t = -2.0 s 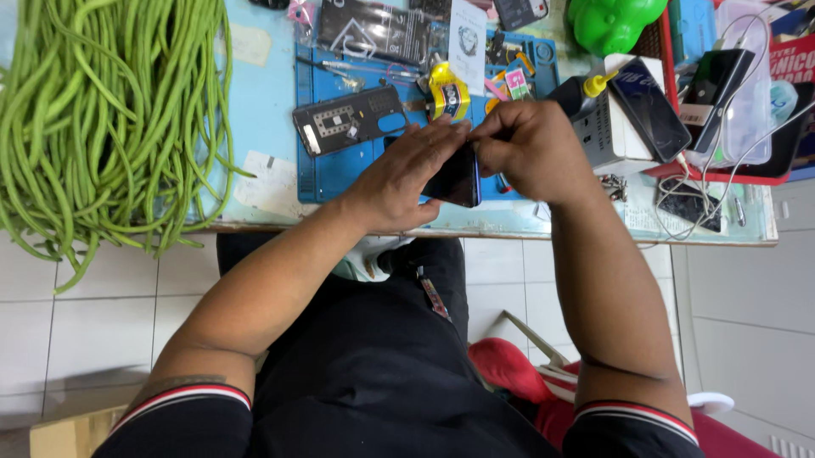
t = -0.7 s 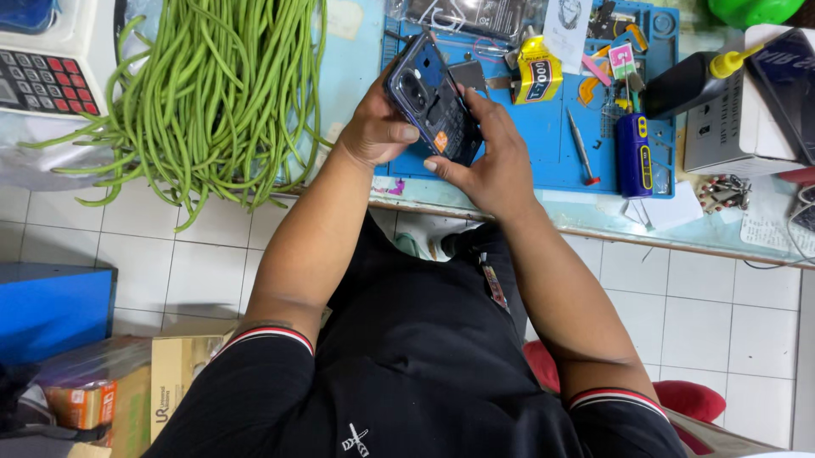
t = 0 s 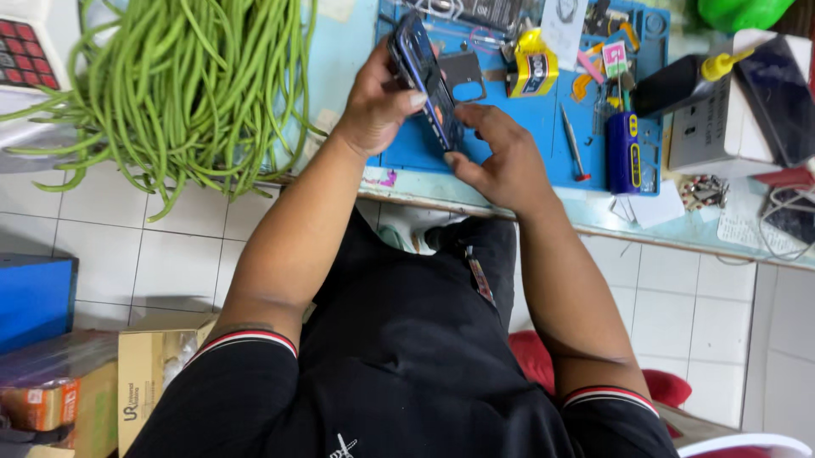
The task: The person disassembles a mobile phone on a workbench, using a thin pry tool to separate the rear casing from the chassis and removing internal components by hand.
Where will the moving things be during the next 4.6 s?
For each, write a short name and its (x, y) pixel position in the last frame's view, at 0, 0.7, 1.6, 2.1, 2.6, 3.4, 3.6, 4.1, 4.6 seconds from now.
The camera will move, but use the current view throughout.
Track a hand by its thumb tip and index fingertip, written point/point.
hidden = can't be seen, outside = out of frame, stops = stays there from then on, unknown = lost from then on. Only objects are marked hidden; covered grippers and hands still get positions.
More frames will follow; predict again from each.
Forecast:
phone chassis with battery: (423, 87) (442, 82) (424, 99) (437, 108) (433, 92) (414, 70) stops
blue phone rear casing frame: (429, 84) (450, 82) (424, 97) (437, 106) (433, 91) (414, 69) stops
silver screwdriver with red cap: (573, 142) (573, 142) (573, 142) (573, 142) (573, 142) (465, 146) (461, 146) (453, 146) (471, 119)
left hand: (418, 101)/(420, 30) (451, 88)/(427, 42) (389, 102)/(432, 54) (399, 101)/(455, 65) (396, 77)/(446, 57) (371, 46)/(436, 44) (369, 47)/(433, 45) (378, 52)/(432, 56) (381, 47)/(422, 52)
right hand: (452, 160)/(462, 115) (470, 156)/(468, 140) (456, 177)/(484, 157) (452, 182)/(485, 162) (551, 151)/(568, 135) (467, 161)/(473, 156) (465, 159)/(473, 156) (459, 160)/(467, 155) (471, 127)/(479, 102)

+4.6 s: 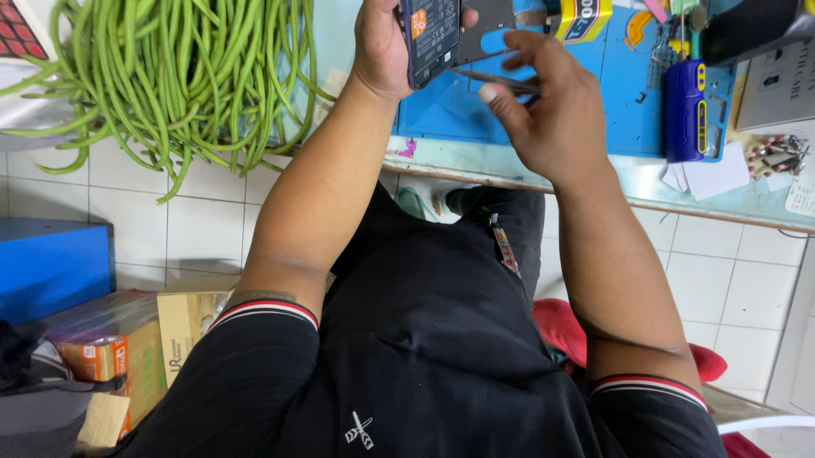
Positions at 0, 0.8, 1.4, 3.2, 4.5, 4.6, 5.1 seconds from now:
phone chassis with battery: (430, 13) (434, 1) outside hidden (405, 8) (408, 5) (401, 2)
blue phone rear casing frame: (430, 13) outside outside hidden (406, 6) (410, 3) (403, 0)
silver screwdriver with red cap: (499, 81) (500, 64) (493, 67) (560, 97) (488, 49) (508, 55) (604, 83)
right hand: (498, 84)/(510, 52) (503, 59)/(514, 34) (500, 60)/(509, 47) (561, 106)/(567, 101) (481, 43)/(482, 44) (509, 46)/(507, 42) (604, 92)/(609, 92)

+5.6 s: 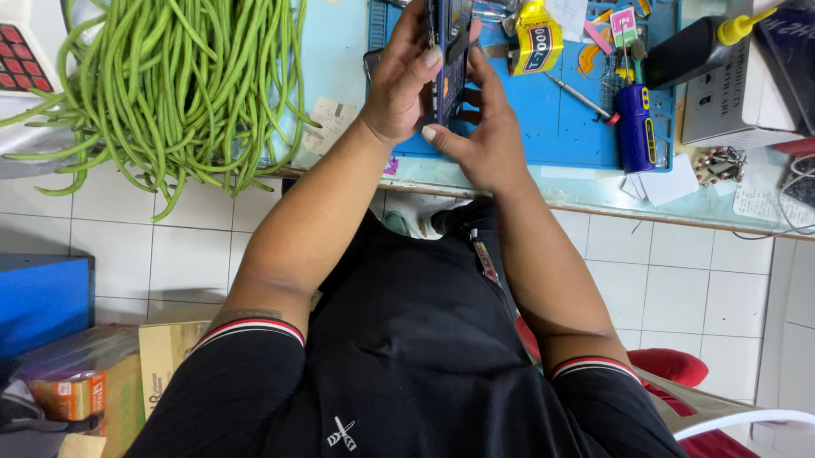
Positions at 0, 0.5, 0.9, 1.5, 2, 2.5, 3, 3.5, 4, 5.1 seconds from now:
phone chassis with battery: (446, 53) (449, 57) (454, 59) (460, 63) (459, 67) (448, 70) (447, 56) (439, 62) (433, 73) (389, 52)
blue phone rear casing frame: (453, 51) (457, 56) (464, 59) (469, 62) (474, 62) (470, 62) (467, 41) (448, 57) (438, 71) (390, 50)
left hand: (434, 58)/outside (443, 78)/outside (457, 83)/(453, 8) (467, 37)/(444, 15) (459, 39)/(443, 5) (447, 46)/outside (451, 56)/outside (425, 77)/outside (380, 58)/(449, 37) (344, 48)/(411, 5)
right hand: (425, 136)/(476, 52) (437, 143)/(476, 68) (446, 144)/(472, 69) (480, 136)/(490, 123) (486, 129)/(504, 105) (492, 126)/(499, 108) (492, 126)/(500, 112) (464, 162)/(474, 140) (427, 157)/(464, 114) (531, 170)/(538, 153)

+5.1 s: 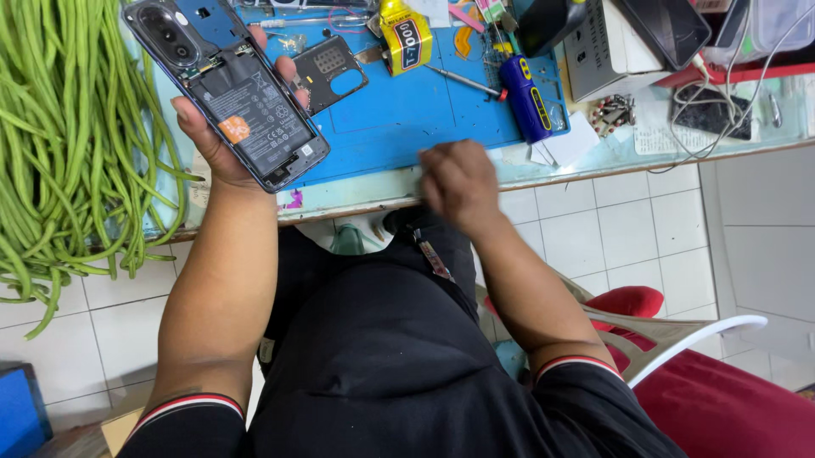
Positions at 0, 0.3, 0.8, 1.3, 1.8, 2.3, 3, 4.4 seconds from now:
phone chassis with battery: (229, 92) (227, 87) (219, 104) (218, 100) (227, 101) (234, 100) (244, 111) (265, 111)
blue phone rear casing frame: (229, 89) (226, 84) (218, 101) (218, 97) (226, 99) (233, 97) (244, 108) (265, 108)
pink plastic pry tool: (466, 18) (466, 18) (466, 18) (466, 18) (466, 18) (470, 5) outside (238, 112)
left hand: (170, 103)/(237, 35) (165, 106)/(231, 36) (156, 121)/(227, 45) (158, 118)/(228, 45) (167, 120)/(237, 47) (178, 116)/(243, 43) (182, 118)/(248, 47) (198, 121)/(277, 64)
right hand: (425, 169)/(423, 152) (517, 78)/(518, 71) (496, 54)/(501, 63) (491, 54)/(497, 60) (486, 50)/(496, 54) outside (495, 12)/(492, 3) (275, 136)/(276, 129)

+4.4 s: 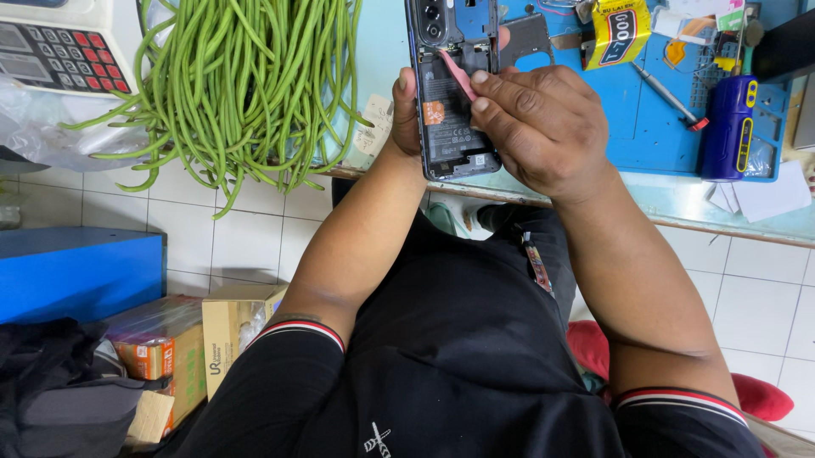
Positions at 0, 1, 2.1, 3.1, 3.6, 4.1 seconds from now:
phone chassis with battery: (455, 79) (462, 81) (435, 75) (456, 81) (386, 76) (391, 78)
blue phone rear casing frame: (456, 76) (463, 79) (437, 73) (481, 62) (500, 38) (495, 61)
pink plastic pry tool: (461, 78) (471, 80) (704, 61) (681, 91) hidden hidden
left hand: (397, 74)/(481, 35) (403, 72)/(497, 42) (384, 71)/(466, 39) (443, 84)/(459, 19) (346, 82)/(387, 16) (337, 83)/(403, 22)
right hand: (473, 108)/(481, 103) (480, 108)/(499, 105) (692, 90)/(705, 81) (484, 144)/(525, 75) (547, 86)/outside (525, 96)/(500, 18)

